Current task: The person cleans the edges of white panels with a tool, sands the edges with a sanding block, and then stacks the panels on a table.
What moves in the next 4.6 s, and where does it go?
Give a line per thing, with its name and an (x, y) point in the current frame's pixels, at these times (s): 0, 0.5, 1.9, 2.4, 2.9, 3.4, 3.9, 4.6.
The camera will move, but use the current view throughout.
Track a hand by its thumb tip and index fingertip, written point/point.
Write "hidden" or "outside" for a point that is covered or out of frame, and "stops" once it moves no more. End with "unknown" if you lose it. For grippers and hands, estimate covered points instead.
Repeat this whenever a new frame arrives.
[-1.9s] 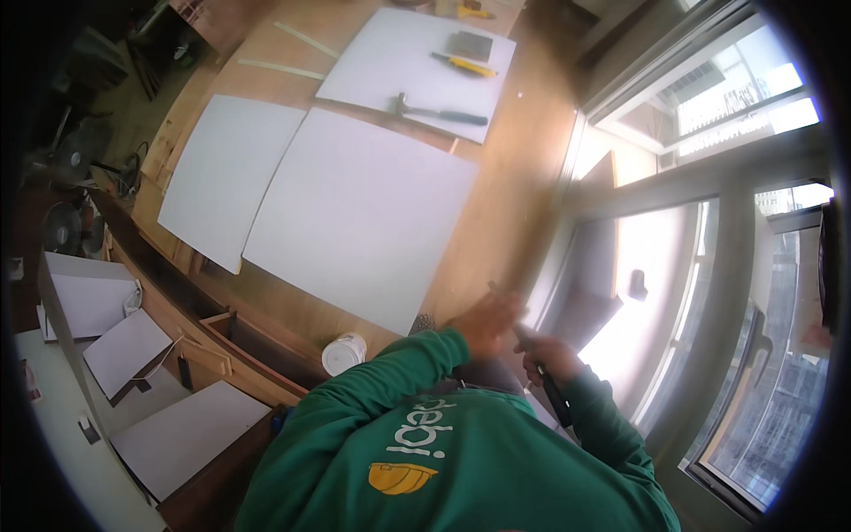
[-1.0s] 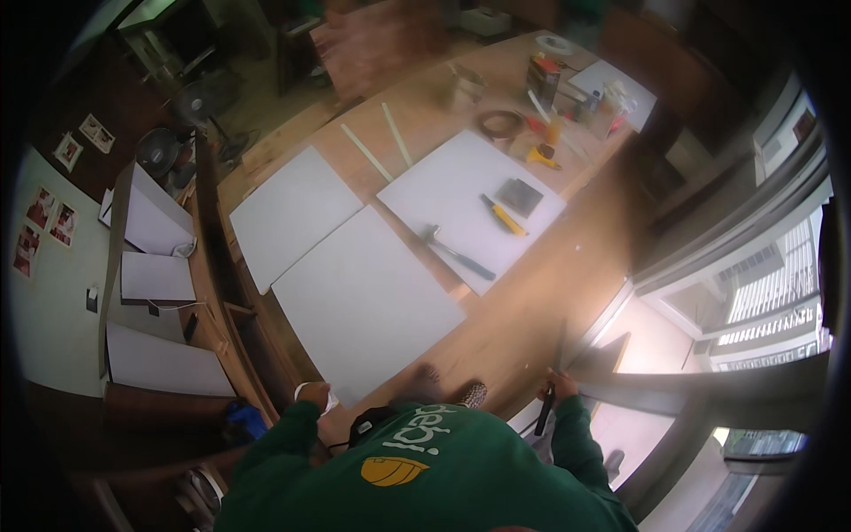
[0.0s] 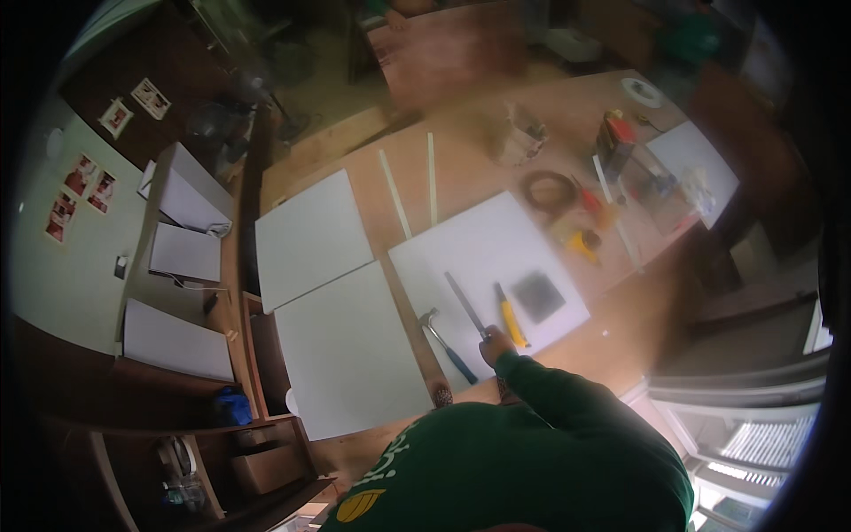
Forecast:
yellow paintbrush: (582, 246) (582, 246) (584, 241) (450, 378) (441, 413) (285, 472) (414, 445) (312, 464)
left hand: (353, 462)/(349, 458) (387, 441)/(382, 439) (418, 485)/(418, 494) (472, 397)/(446, 370) (448, 416)/(433, 394) (309, 459)/(306, 461) (420, 441)/(414, 420) (331, 456)/(318, 448)
right hand: (484, 341)/(486, 334) (476, 324)/(479, 314) (586, 257)/(593, 252) (473, 373)/(470, 386) (444, 413)/(448, 425) (562, 403)/(570, 403) (537, 404)/(543, 402) (551, 402)/(556, 400)

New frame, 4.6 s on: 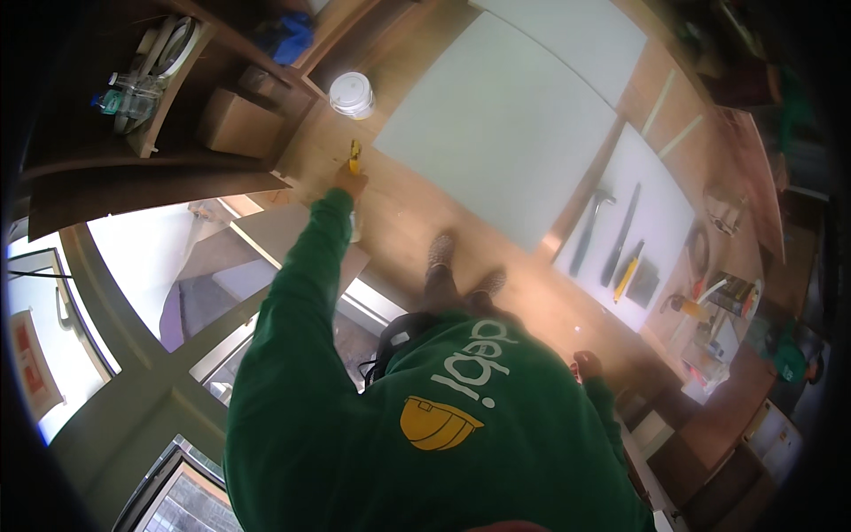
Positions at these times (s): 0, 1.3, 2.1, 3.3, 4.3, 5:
yellow paintbrush: (355, 170) (449, 222) (455, 224) (565, 378) (572, 385) (564, 381)
left hand: (367, 176)/(360, 156) (454, 225)/(455, 207) (459, 229)/(467, 199) outside outside outside
right hand: (576, 356)/(575, 357) (580, 356)/(578, 357) (550, 323)/(565, 289) (556, 382)/(560, 377) (562, 386)/(565, 382) (553, 382)/(556, 378)

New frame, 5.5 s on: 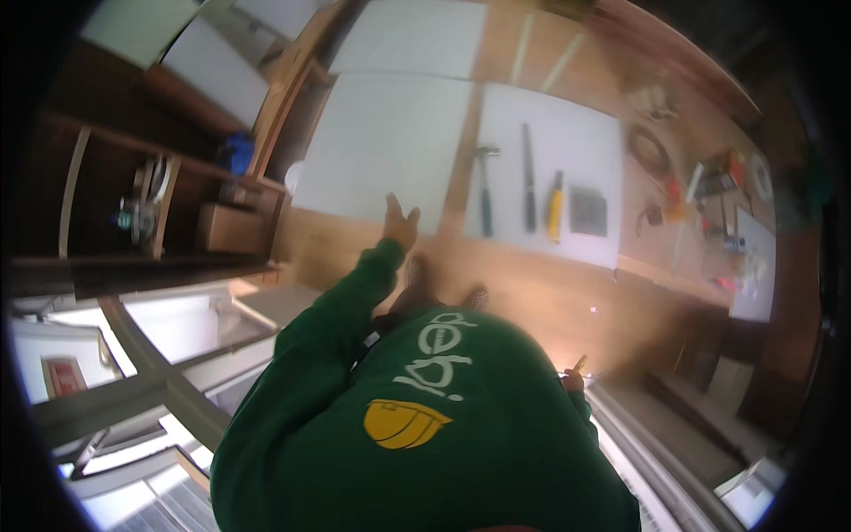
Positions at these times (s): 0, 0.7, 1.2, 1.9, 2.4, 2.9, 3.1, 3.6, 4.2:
yellow paintbrush: (576, 371) (587, 320) (571, 310) (559, 322) (604, 189) (604, 165) (605, 169) (593, 168) (593, 168)
left hand: (418, 209)/(392, 190) (348, 182)/(356, 193) (323, 194)/(324, 196) (296, 212)/(308, 214) (345, 231)/(350, 232) (410, 248)/(417, 252) (433, 251)/(439, 255) (441, 251)/(443, 252) (464, 242)/(461, 249)
right hand: (560, 380)/(567, 369) (576, 330)/(581, 320) (559, 315)/(564, 305) (551, 321)/(555, 310) (612, 199)/(602, 187) (596, 172)/(587, 163) (599, 176)/(592, 168) (595, 217)/(614, 195) (571, 230)/(595, 198)

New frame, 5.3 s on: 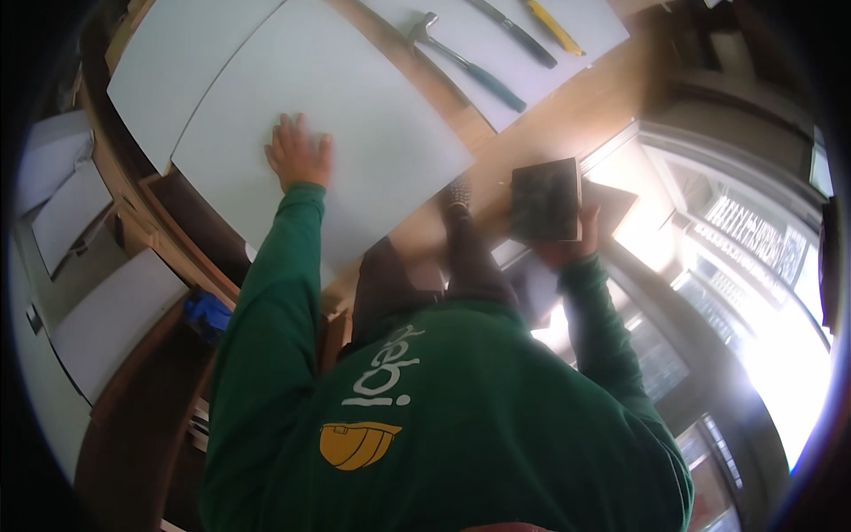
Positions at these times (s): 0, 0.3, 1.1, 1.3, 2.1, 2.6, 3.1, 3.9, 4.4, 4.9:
dark gray sanding block: (545, 201) (486, 230) (441, 229) (490, 195) (463, 210) (402, 245) (382, 257) (341, 297) (332, 297) (327, 298)
right hand: (597, 203)/(537, 173) (466, 223)/(506, 200) (408, 228)/(439, 197) (444, 186)/(480, 158) (429, 196)/(466, 171) (376, 257)/(389, 228) (360, 262)/(375, 236) (328, 306)/(330, 283) (328, 303)/(329, 281) (324, 304)/(323, 281)

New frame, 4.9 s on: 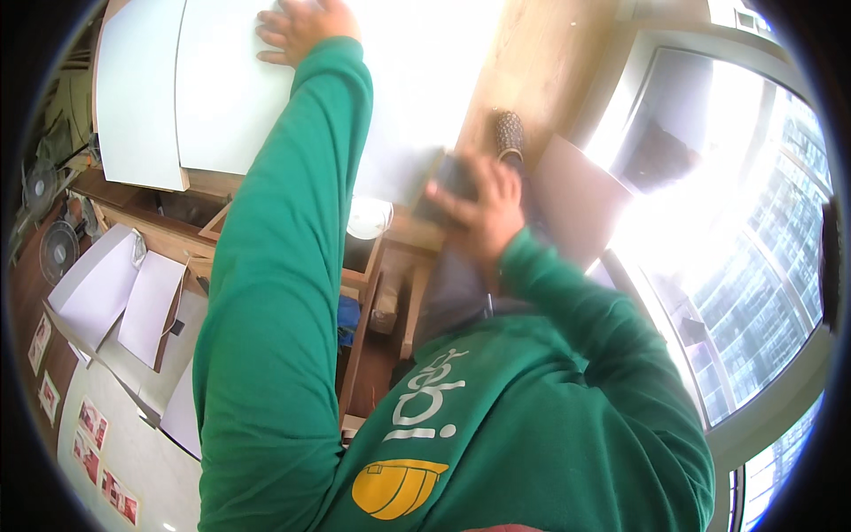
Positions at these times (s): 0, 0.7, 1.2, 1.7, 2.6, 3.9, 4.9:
dark gray sanding block: (447, 190) (444, 250) (449, 216) (460, 147) (477, 55) (559, 162) (587, 133)
right hand: (450, 216)/(430, 173) (445, 291)/(453, 228) (422, 245)/(474, 189) (423, 189)/(475, 127) (455, 100)/(487, 39) (542, 180)/(574, 146) (576, 145)/(598, 120)

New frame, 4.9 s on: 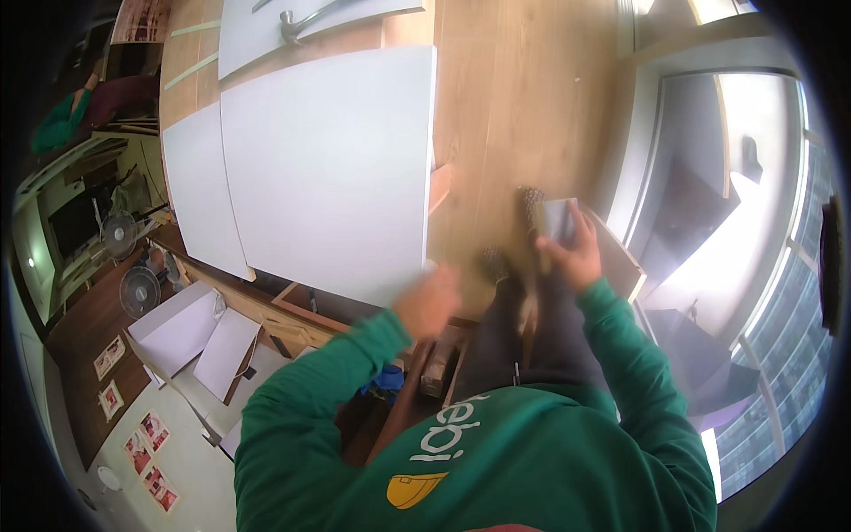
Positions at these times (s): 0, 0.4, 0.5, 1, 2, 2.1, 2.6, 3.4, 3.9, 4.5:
dark gray sanding block: (556, 223) (568, 210) (576, 202) (508, 75) (456, 54) (460, 51) (422, 57) (617, 120) (616, 129) (461, 65)
left hand: (443, 307)/(455, 293) (438, 55)/(428, 39) (429, 45)/(425, 60) (319, 70)/(298, 59) (312, 72)/(298, 65) (312, 72)/(298, 65) (314, 72)/(301, 65) (437, 71)/(437, 58) (438, 75)/(436, 56) (410, 60)/(407, 42)
right hand: (540, 242)/(572, 204) (555, 226)/(583, 189) (565, 213)/(582, 181) (516, 70)/(497, 55) (438, 49)/(443, 52) (442, 46)/(447, 51) (435, 47)/(442, 58) (615, 120)/(623, 111) (610, 129)/(620, 124) (456, 45)/(453, 61)

